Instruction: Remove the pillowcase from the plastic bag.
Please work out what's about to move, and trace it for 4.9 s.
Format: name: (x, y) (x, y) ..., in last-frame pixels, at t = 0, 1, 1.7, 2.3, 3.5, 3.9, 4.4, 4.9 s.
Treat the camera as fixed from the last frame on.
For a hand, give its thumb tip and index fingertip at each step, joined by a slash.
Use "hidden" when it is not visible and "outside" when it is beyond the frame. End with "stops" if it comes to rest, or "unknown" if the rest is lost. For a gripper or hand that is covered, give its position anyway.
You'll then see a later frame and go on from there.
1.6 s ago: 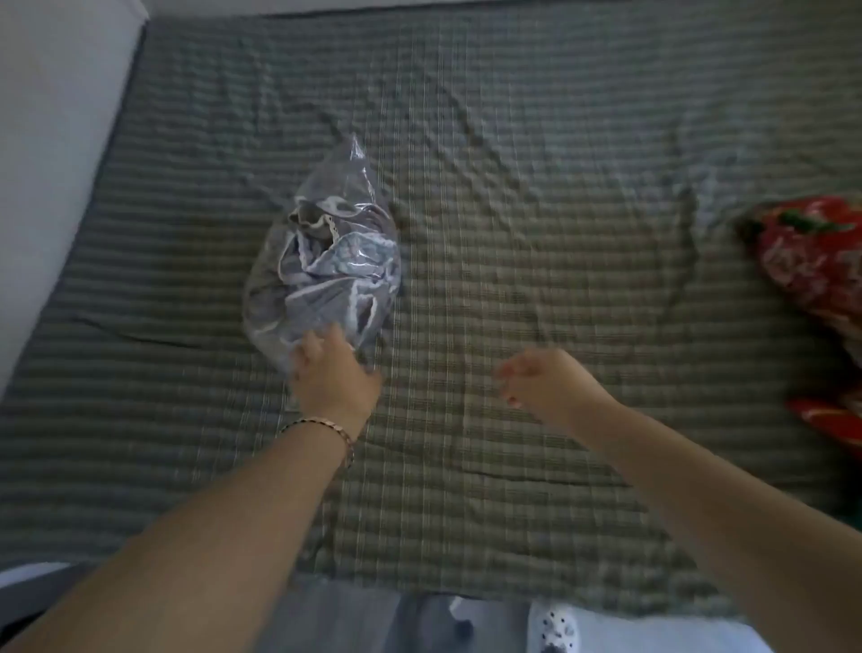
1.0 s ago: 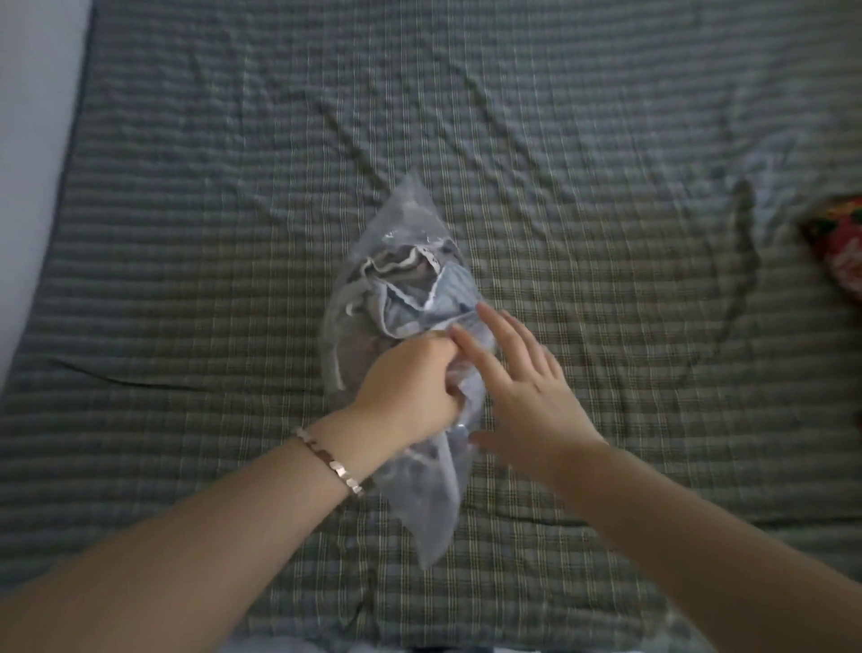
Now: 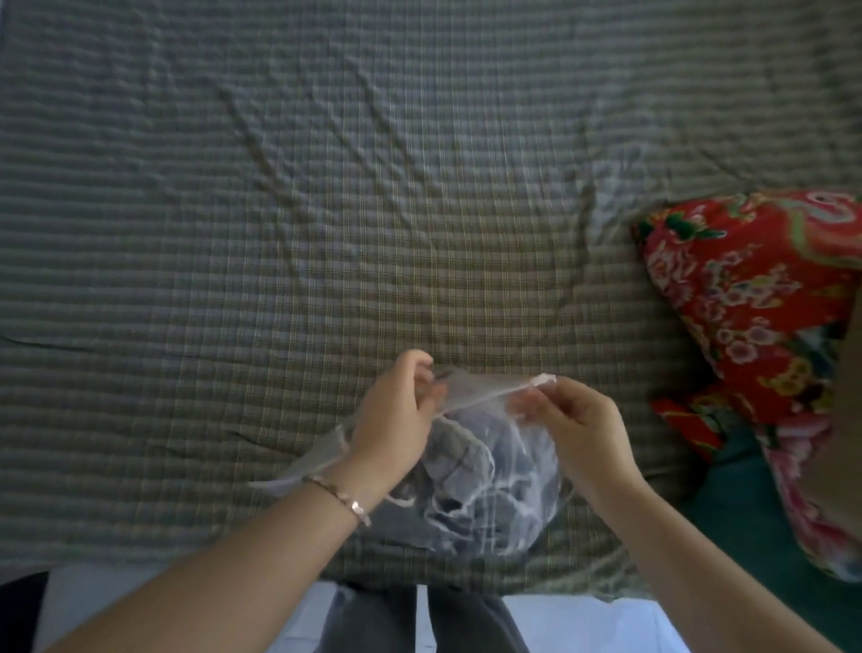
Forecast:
clear plastic zip bag of linens: (451, 460) (512, 451) (478, 437) (487, 426) (438, 367) (443, 366) (468, 365) (449, 379)
gray checked pillowcase with lace trim: hidden hidden hidden hidden hidden hidden (461, 342) (507, 378)
left hand: (439, 381)/(434, 358) (517, 400)/(525, 397) (501, 398)/(490, 397) (289, 400)/(288, 399) (401, 302)/(416, 290) (360, 308)/(387, 246) (402, 336)/(428, 245) (331, 326)/(386, 240)
right hand: (518, 390)/(510, 401) (563, 404)/(548, 404) (533, 393)/(522, 386) (670, 383)/(667, 391) (454, 394)/(457, 374) (498, 423)/(500, 430) (479, 353)/(477, 365) (508, 408)/(577, 394)

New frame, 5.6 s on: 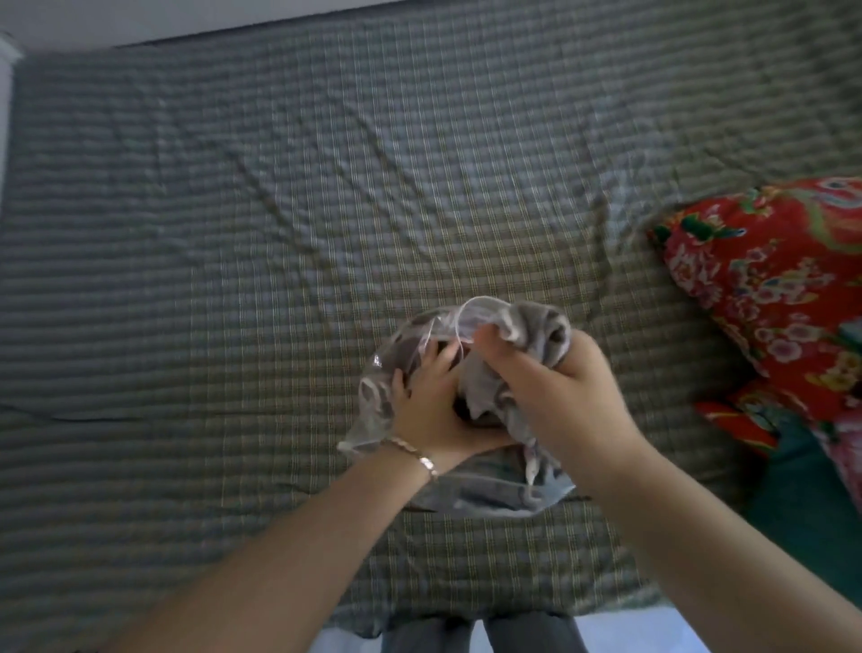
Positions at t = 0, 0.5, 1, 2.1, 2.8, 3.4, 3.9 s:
clear plastic zip bag of linens: (444, 417) (345, 345) (354, 372) (422, 394) (422, 410) (413, 403) (345, 380)
gray checked pillowcase with lace trim: (519, 357) (553, 346) (463, 394) (513, 371) (505, 398) (504, 336) (468, 419)
left hand: (528, 421)/(503, 345) (273, 353)/(280, 338) (343, 423)/(382, 348) (399, 388)/(413, 344) (458, 440)/(460, 379) (391, 346)/(408, 300) (303, 411)/(341, 368)
right hand: (477, 322)/(473, 373) (693, 293)/(696, 292) (438, 402)/(450, 342) (468, 418)/(504, 415) (493, 409)/(488, 395) (544, 384)/(536, 374) (455, 418)/(472, 352)

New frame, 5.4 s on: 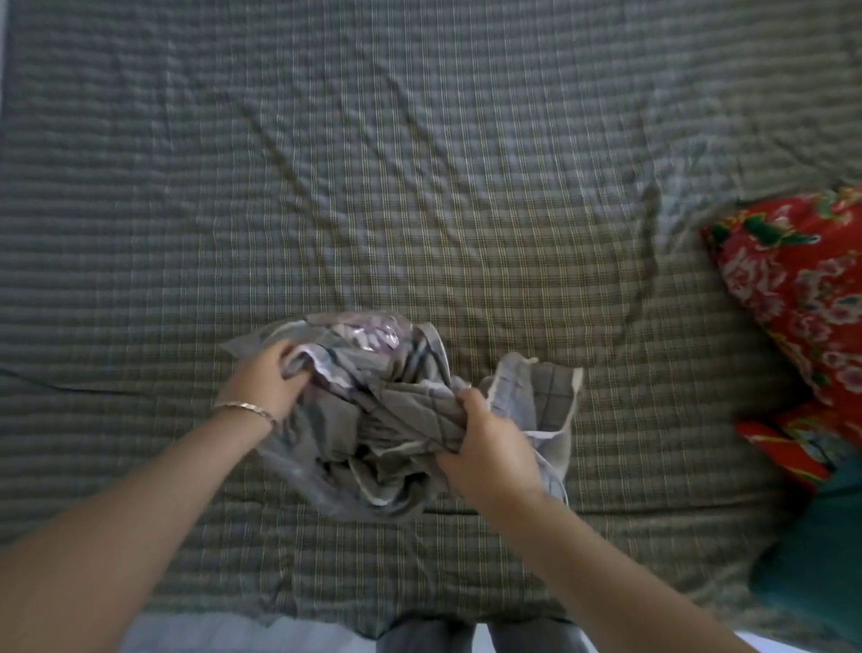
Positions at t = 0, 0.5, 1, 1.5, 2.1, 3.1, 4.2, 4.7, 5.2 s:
clear plastic zip bag of linens: (343, 411) (239, 310) (230, 300) (225, 307) stops
gray checked pillowcase with lace trim: (471, 417) (493, 418) (505, 462) (494, 481) (529, 405) (641, 475) (500, 434) (507, 424) (668, 412)
left hand: (308, 369)/(298, 351) (197, 299)/(210, 276) (357, 404)/(340, 325) (366, 470)/(393, 457) (384, 335)/(340, 282) (519, 389)/(517, 357) (503, 431)/(544, 347) (446, 382)/(476, 326) (700, 380)/(715, 304)
right hand: (439, 442)/(455, 378) (579, 443)/(578, 422) (516, 465)/(542, 453) (606, 485)/(618, 497) (614, 409)/(609, 421) (757, 487)/(788, 474) (504, 516)/(491, 413) (588, 510)/(580, 474) outside

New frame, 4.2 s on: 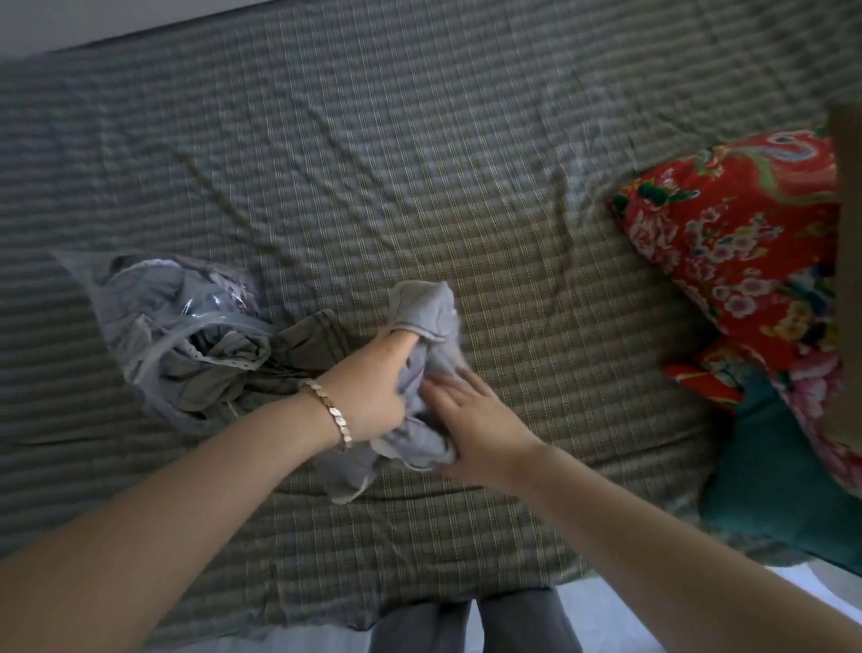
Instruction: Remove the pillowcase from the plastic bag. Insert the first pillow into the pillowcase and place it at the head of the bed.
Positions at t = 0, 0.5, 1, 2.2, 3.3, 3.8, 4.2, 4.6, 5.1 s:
gray checked pillowcase with lace trim: (411, 390) (430, 387) (562, 352) (382, 331) (375, 319) (397, 313) (426, 307) (437, 349) (462, 377)
brown pillow: hidden hidden outside (546, 419) (505, 441) (476, 500) (533, 445) (561, 458) (592, 482)
left hand: (405, 383)/(433, 308) (361, 355)/(383, 303) (585, 321)/(588, 255) (396, 379)/(392, 328) (355, 325)/(392, 279) (373, 364)/(437, 349) (313, 404)/(313, 404) (343, 493)/(330, 495) (497, 404)/(462, 380)
right hand: (429, 463)/(407, 377) (517, 454)/(510, 426) (859, 247)/outside (542, 473)/(520, 429) (575, 443)/(537, 395) (543, 468)/(503, 439) (594, 449)/(573, 419) (619, 470)/(600, 458) (567, 504)/(559, 473)

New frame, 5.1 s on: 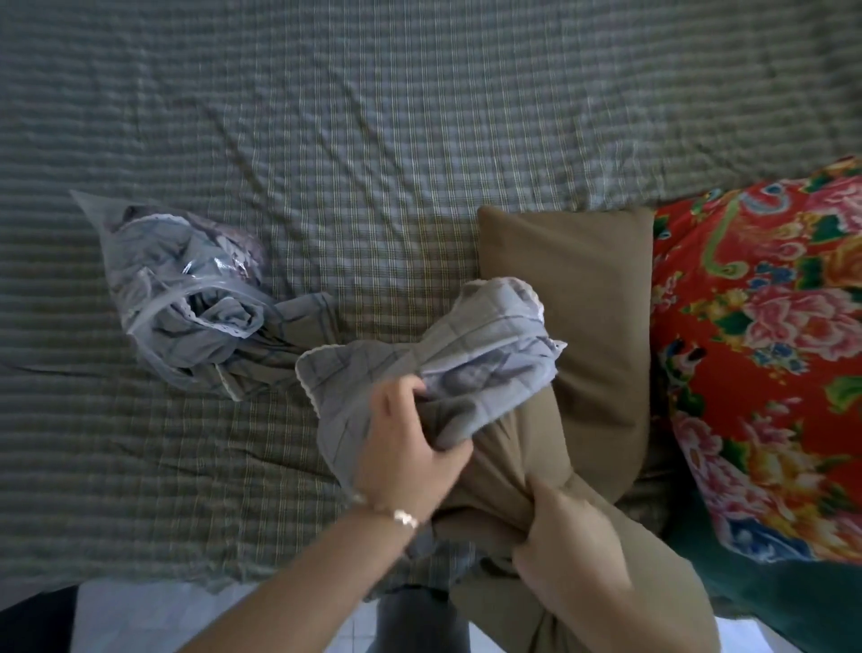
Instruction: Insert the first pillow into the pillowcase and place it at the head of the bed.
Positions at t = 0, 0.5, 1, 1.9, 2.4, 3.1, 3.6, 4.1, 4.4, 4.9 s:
gray checked pillowcase with lace trim: (438, 384) (476, 391) (506, 329) (344, 408) (334, 402) (361, 404) (351, 376) (351, 373) (266, 375) (353, 366)
brown pillow: (545, 512) (654, 491) (535, 508) (404, 519) (393, 492) (420, 479) (383, 489) (406, 491) (333, 505) (356, 493)
left hand: (467, 418)/(438, 387) (590, 495)/(587, 484) (357, 377)/(359, 357) (332, 379)/(329, 366) (340, 366)/(344, 372) (339, 343)/(331, 340) (264, 307)/(270, 286) (277, 376)/(260, 386) (219, 325)/(199, 328) (382, 331)/(386, 334)
right hand: (517, 528)/(516, 496) (540, 494)/(567, 375) (545, 448)/(553, 408) (362, 481)/(363, 460) (430, 445)/(433, 431) (459, 430)/(449, 421) (460, 451)/(466, 434) (352, 462)/(372, 435) (339, 462)/(335, 444) (521, 422)/(518, 423)

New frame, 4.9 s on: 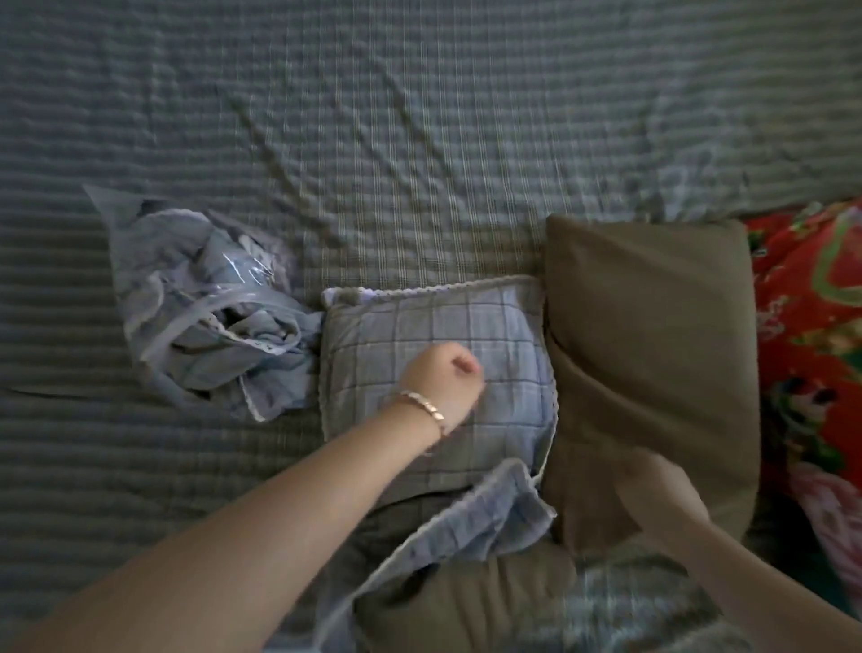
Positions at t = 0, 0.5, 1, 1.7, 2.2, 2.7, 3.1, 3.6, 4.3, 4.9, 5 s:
gray checked pillowcase with lace trim: (438, 417) (441, 413) (442, 405) (457, 478) (454, 483) (400, 400) (454, 345) (462, 349) (466, 348) stops
brown pillow: (458, 586) (488, 561) (483, 577) hidden hidden (340, 634) (505, 459) (511, 473) (484, 470) (479, 456) (473, 460)
left hand: (470, 373)/(479, 379) (398, 389)/(388, 389) (460, 525)/(431, 486) (410, 574)/(415, 571) (379, 448)/(361, 451) (451, 276)/(435, 298) (454, 414)/(448, 385) (454, 431)/(452, 436) (419, 430)/(412, 436) (456, 423)/(464, 412) (449, 433)/(453, 412)
right hand: (622, 477)/(613, 476) (465, 391)/(466, 382) (457, 545)/(468, 505) outside/(553, 634) (391, 588)/(450, 539) (485, 564)/(455, 535) (619, 437)/(611, 435) (558, 412)/(550, 413) (531, 467)/(565, 481) (470, 439)/(515, 439) (489, 436)/(513, 432)

